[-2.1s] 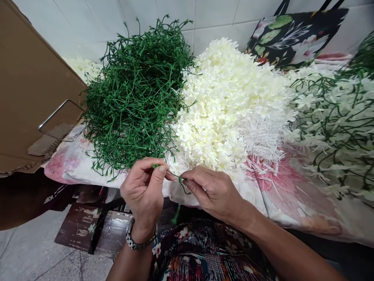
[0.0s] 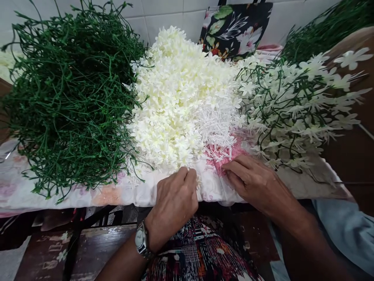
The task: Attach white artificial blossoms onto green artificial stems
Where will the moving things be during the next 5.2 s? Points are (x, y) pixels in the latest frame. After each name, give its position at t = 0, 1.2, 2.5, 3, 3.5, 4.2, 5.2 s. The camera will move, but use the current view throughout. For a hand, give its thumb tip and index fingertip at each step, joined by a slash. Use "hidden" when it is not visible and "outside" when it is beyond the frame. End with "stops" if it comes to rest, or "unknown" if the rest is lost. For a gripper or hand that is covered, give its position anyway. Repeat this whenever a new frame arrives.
green branched plastic stem: hidden (191, 187) (188, 188) (181, 191) (187, 195) (189, 191) (187, 191)
white artificial blossom: hidden (203, 186) (199, 188) (196, 191) (201, 192) (197, 191) (192, 189)
small white plastic stamen: hidden (208, 181) (204, 186) (204, 193) hidden hidden hidden
left hand: (189, 181)/(193, 183) (202, 188)/(200, 194) (199, 192)/(199, 194) (193, 193)/(192, 199) (188, 193)/(198, 198) (187, 193)/(193, 193) (181, 189)/(188, 199)
right hand: (229, 169)/(225, 174) (210, 185)/(208, 187) (206, 190)/(202, 193) (199, 206)/(196, 180) (201, 190)/(199, 195) (200, 189)/(198, 197) (197, 185)/(194, 195)

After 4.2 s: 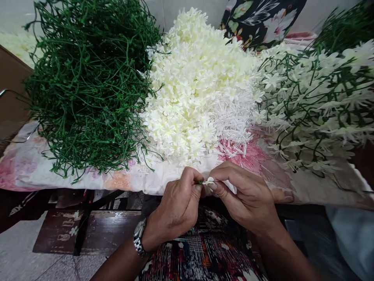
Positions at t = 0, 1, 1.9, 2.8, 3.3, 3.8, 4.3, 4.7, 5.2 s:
green branched plastic stem: (199, 183) (197, 183) (197, 181) (198, 181) (196, 179) (167, 174) (186, 182) (187, 182) (185, 167)
white artificial blossom: (209, 183) (203, 181) (203, 181) (204, 180) (202, 179) (187, 183) (170, 187) (173, 186) (169, 173)
left hand: (198, 185)/(204, 186) (191, 181)/(198, 191) (194, 179)/(201, 186) (194, 180)/(196, 192) (195, 179)/(197, 191) (177, 165)/(181, 170) (194, 188)/(197, 189) (191, 182)/(195, 189) (187, 169)/(188, 173)
right hand: (212, 182)/(211, 189) (208, 178)/(205, 187) (210, 181)/(204, 181) (208, 177)/(206, 183) (207, 177)/(205, 186) (193, 212)/(192, 193) (211, 189)/(201, 195) (212, 185)/(198, 182) (220, 151)/(220, 159)

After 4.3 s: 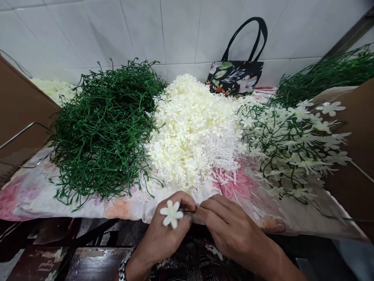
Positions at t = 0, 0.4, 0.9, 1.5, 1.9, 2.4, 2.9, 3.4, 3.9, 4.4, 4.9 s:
green branched plastic stem: (186, 209) (186, 209) (184, 194) (191, 185) (186, 187) (178, 189) (180, 194) (181, 199) (183, 200) (194, 206) (191, 204)
white artificial blossom: (171, 214) (174, 213) (170, 200) (187, 194) (185, 189) (166, 187) (167, 195) (167, 201) (172, 205) (176, 215) (181, 208)
white artificial blossom: hidden hidden hidden hidden hidden (195, 192) (196, 196) (198, 199) (209, 195) (201, 204) (196, 202)
small white plastic stamen: hidden hidden hidden (222, 178) (225, 185) (207, 192) (202, 197) (203, 201) (216, 196) hidden hidden
left hand: (193, 215)/(195, 215) (190, 209)/(194, 216) (186, 196)/(188, 200) (189, 190)/(197, 181) (187, 182)/(196, 180) (197, 190)/(185, 192) (197, 196)/(189, 195) (197, 197)/(193, 199) (189, 198)/(193, 205) (196, 206)/(200, 211) (192, 204)/(196, 212)
right hand: (208, 216)/(199, 222) (208, 212)/(196, 209) (215, 179)/(215, 186) (225, 177)/(224, 180) (223, 184)/(224, 186) (210, 193)/(213, 195) (203, 197)/(202, 200) (201, 203)/(200, 192) (213, 196)/(213, 200) (207, 204)/(208, 212) (202, 201)/(201, 209)

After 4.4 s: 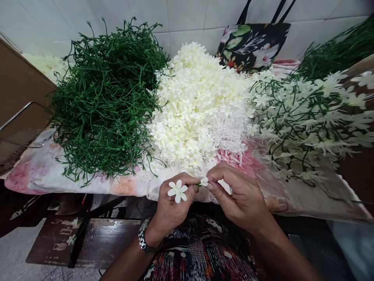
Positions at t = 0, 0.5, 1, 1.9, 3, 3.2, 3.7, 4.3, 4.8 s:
green branched plastic stem: (196, 184) (194, 182) (193, 183) (193, 180) (190, 183) (192, 185) (192, 181) (188, 179) (188, 173)
white artificial blossom: (178, 191) (183, 186) (185, 187) (188, 186) (180, 189) (182, 192) (184, 186) (179, 183) (177, 176)
white artificial blossom: (204, 182) (199, 180) (199, 179) (196, 179) (197, 179) (197, 179) (197, 177) (194, 176) (195, 170)
small white plastic stamen: hidden hidden hidden hidden hidden (203, 181) (202, 179) (200, 176) (203, 169)
left hand: (198, 184)/(202, 189) (194, 182)/(198, 190) (192, 183)/(198, 189) (190, 184)/(194, 192) (189, 183)/(196, 186) (190, 184)/(197, 188) (192, 181)/(190, 193) (189, 180)/(188, 191) (190, 175)/(190, 180)
right hand: (210, 182)/(211, 189) (204, 180)/(203, 187) (201, 179)/(201, 183) (200, 177)/(198, 183) (201, 181)/(201, 179) (200, 182)/(200, 184) (201, 178)/(201, 184) (198, 179)/(197, 178) (202, 173)/(203, 168)

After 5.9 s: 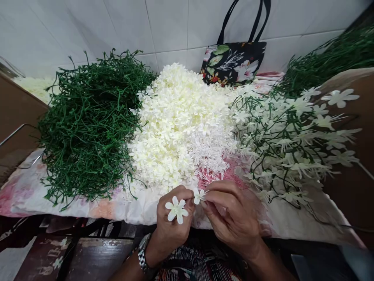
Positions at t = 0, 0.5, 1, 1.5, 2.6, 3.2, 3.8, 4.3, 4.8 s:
green branched plastic stem: (190, 198) (179, 204) (169, 215) (168, 211) hidden hidden hidden hidden hidden
white artificial blossom: (176, 209) (164, 214) (157, 227) (160, 215) hidden hidden hidden hidden hidden
white artificial blossom: (199, 196) (188, 203) (172, 208) (170, 200) hidden hidden hidden hidden hidden
small white plastic stamen: (189, 204) (196, 201) hidden hidden hidden hidden hidden hidden hidden
thin green plastic stem: hidden hidden hidden hidden hidden hidden hidden (115, 185) (159, 202)
left hand: (192, 196)/(194, 206) (182, 202)/(183, 214) (166, 212)/(169, 224) (164, 209)/(162, 222) (141, 194)/(146, 185) (123, 199)/(129, 198) (99, 205)/(99, 194) (104, 193)/(107, 192) (143, 221)/(149, 219)
right hand: (207, 200)/(203, 200) (201, 212)/(198, 208) (176, 210)/(175, 215) (174, 202)/(173, 209) (354, 171)/(342, 158) (143, 197)/(143, 200) (143, 194)/(139, 199) (180, 199)/(181, 198) (161, 215)/(163, 223)

